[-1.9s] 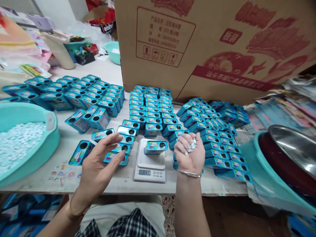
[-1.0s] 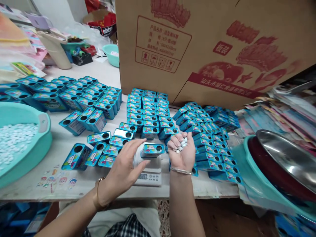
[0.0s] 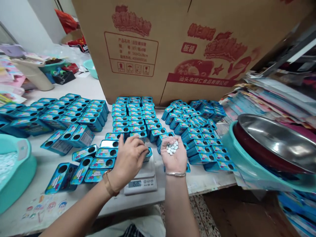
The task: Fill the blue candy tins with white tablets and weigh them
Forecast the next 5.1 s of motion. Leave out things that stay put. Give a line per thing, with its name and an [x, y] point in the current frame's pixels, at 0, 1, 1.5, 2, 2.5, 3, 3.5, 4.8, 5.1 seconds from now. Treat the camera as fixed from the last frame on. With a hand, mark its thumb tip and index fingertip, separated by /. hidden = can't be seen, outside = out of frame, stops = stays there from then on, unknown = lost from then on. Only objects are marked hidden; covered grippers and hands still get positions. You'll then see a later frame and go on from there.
blue candy tin: [147, 153] [100, 137] stops
blue candy tin: [82, 136] [82, 136] [80, 130] [83, 118] [142, 154] stops
handful of white tablets: [172, 147] [164, 153] [160, 152] [170, 153] [171, 154] [166, 148] [159, 144] [145, 145] [168, 144]
left hand: [146, 149]/[149, 150] [92, 133]/[89, 129] [82, 139]/[85, 134] [79, 127]/[72, 109] [140, 159]/[139, 134] [99, 165]/[80, 140] [118, 168]/[106, 141] [138, 156]/[131, 138] [118, 154]/[105, 135]
right hand: [176, 135]/[177, 140] [162, 142]/[168, 142] [160, 142]/[165, 143] [171, 142]/[174, 145] [175, 142]/[175, 146] [170, 135]/[168, 139] [163, 130]/[160, 135] [153, 127]/[149, 136] [174, 129]/[170, 136]

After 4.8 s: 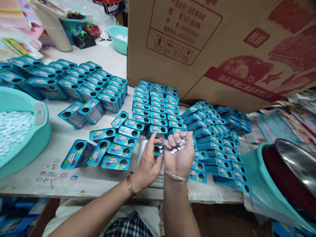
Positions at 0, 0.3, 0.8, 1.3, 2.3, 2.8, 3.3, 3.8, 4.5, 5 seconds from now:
handful of white tablets: [177, 147] [206, 154] [213, 164] [205, 161] [183, 148] [185, 147] [187, 150] [198, 152] [181, 151] [183, 151]
left hand: [162, 154]/[158, 133] [152, 152]/[141, 125] [148, 155]/[154, 141] [156, 157]/[167, 149] [178, 157]/[180, 151] [184, 155]/[185, 152] [169, 150]/[170, 151] [171, 141]/[171, 137] [178, 152]/[180, 152] [182, 152]/[183, 154]
right hand: [193, 129]/[184, 138] [219, 139]/[215, 147] [226, 149]/[222, 157] [218, 147]/[214, 154] [193, 134]/[191, 140] [195, 136]/[191, 140] [198, 137]/[197, 143] [206, 142]/[210, 147] [188, 137]/[187, 143] [189, 140]/[190, 144]

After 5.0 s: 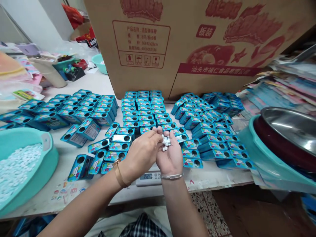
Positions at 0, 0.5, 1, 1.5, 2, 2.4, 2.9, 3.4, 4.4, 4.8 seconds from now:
blue candy tin: [152, 148] [152, 148] [152, 148] [153, 147] [90, 124] [101, 133] stops
blue candy tin: [88, 128] [88, 128] [88, 128] [88, 128] [84, 129] [81, 129] [75, 116] [148, 139] [151, 152] [151, 152]
handful of white tablets: [166, 142] [176, 140] [172, 140] [176, 139] [178, 142] [178, 142] [181, 143] [191, 147] [187, 146] [182, 144]
left hand: [161, 142]/[163, 144] [147, 141]/[149, 142] [147, 140]/[150, 133] [152, 153]/[152, 141] [91, 128]/[84, 121] [92, 129]/[91, 129] [80, 120]/[70, 110] [154, 148]/[154, 141] [129, 159]/[114, 136] [140, 162]/[133, 139]
right hand: [170, 131]/[168, 134] [185, 132]/[183, 134] [181, 131]/[178, 133] [184, 131]/[182, 133] [183, 137]/[181, 132] [182, 137]/[181, 131] [185, 136]/[184, 135] [197, 137]/[197, 140] [193, 135]/[190, 140] [189, 132]/[184, 137]

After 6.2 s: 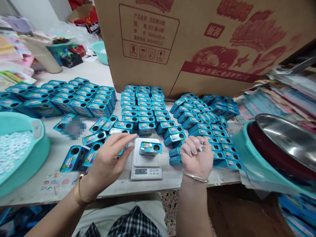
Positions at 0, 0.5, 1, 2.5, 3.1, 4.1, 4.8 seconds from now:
blue candy tin: [150, 148] [154, 148] [154, 148] [147, 149] [152, 148] [156, 144] [150, 149]
handful of white tablets: [200, 147] [192, 146] [188, 146] [195, 151] [176, 150] [170, 148] [190, 149]
left hand: [131, 148]/[137, 135] [143, 151]/[153, 148] [145, 150]/[153, 149] [120, 154]/[118, 137] [152, 152]/[152, 142] [155, 150]/[158, 137] [122, 149]/[110, 128]
right hand: [204, 136]/[204, 143] [196, 136]/[194, 142] [191, 137]/[190, 143] [202, 143]/[201, 146] [186, 141]/[182, 146] [176, 139]/[175, 142] [195, 138]/[193, 143]

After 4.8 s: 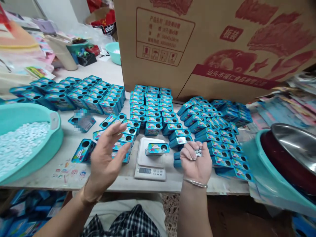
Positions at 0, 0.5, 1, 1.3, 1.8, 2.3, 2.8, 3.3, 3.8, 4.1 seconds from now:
handful of white tablets: [198, 153] [192, 147] [183, 142] [181, 142] [187, 142] [208, 149] [189, 144] [216, 152] [206, 152] [202, 151]
left hand: [131, 146]/[122, 124] [123, 154]/[119, 139] [156, 156]/[159, 137] [160, 156]/[162, 137] [157, 156]/[158, 137] [143, 150]/[146, 138] [150, 152]/[155, 144] [140, 148]/[144, 139] [147, 150]/[153, 146] [157, 147]/[161, 149]
right hand: [203, 142]/[202, 147] [201, 136]/[198, 141] [195, 129]/[187, 136] [194, 129]/[185, 136] [199, 130]/[193, 137] [216, 139]/[211, 146] [200, 133]/[194, 140] [225, 139]/[220, 148] [215, 140]/[211, 148] [210, 140]/[206, 147]

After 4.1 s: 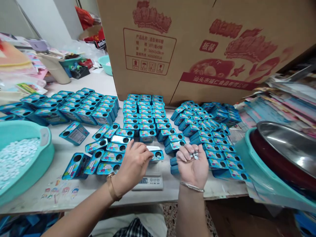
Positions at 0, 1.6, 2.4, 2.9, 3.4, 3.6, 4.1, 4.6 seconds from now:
blue candy tin: [155, 156] [85, 140] stops
blue candy tin: [74, 133] hidden [69, 140] [135, 161] [149, 155] [149, 155] [149, 155] [151, 154]
handful of white tablets: [194, 155] hidden hidden [182, 157] [181, 157] [179, 156] [180, 151] [175, 146]
left hand: [151, 156]/[154, 157] [71, 128]/[77, 124] [67, 140]/[68, 133] [138, 168]/[138, 158] [128, 148]/[105, 120] [106, 161]/[86, 138] [125, 169]/[116, 145] [155, 162]/[156, 144]

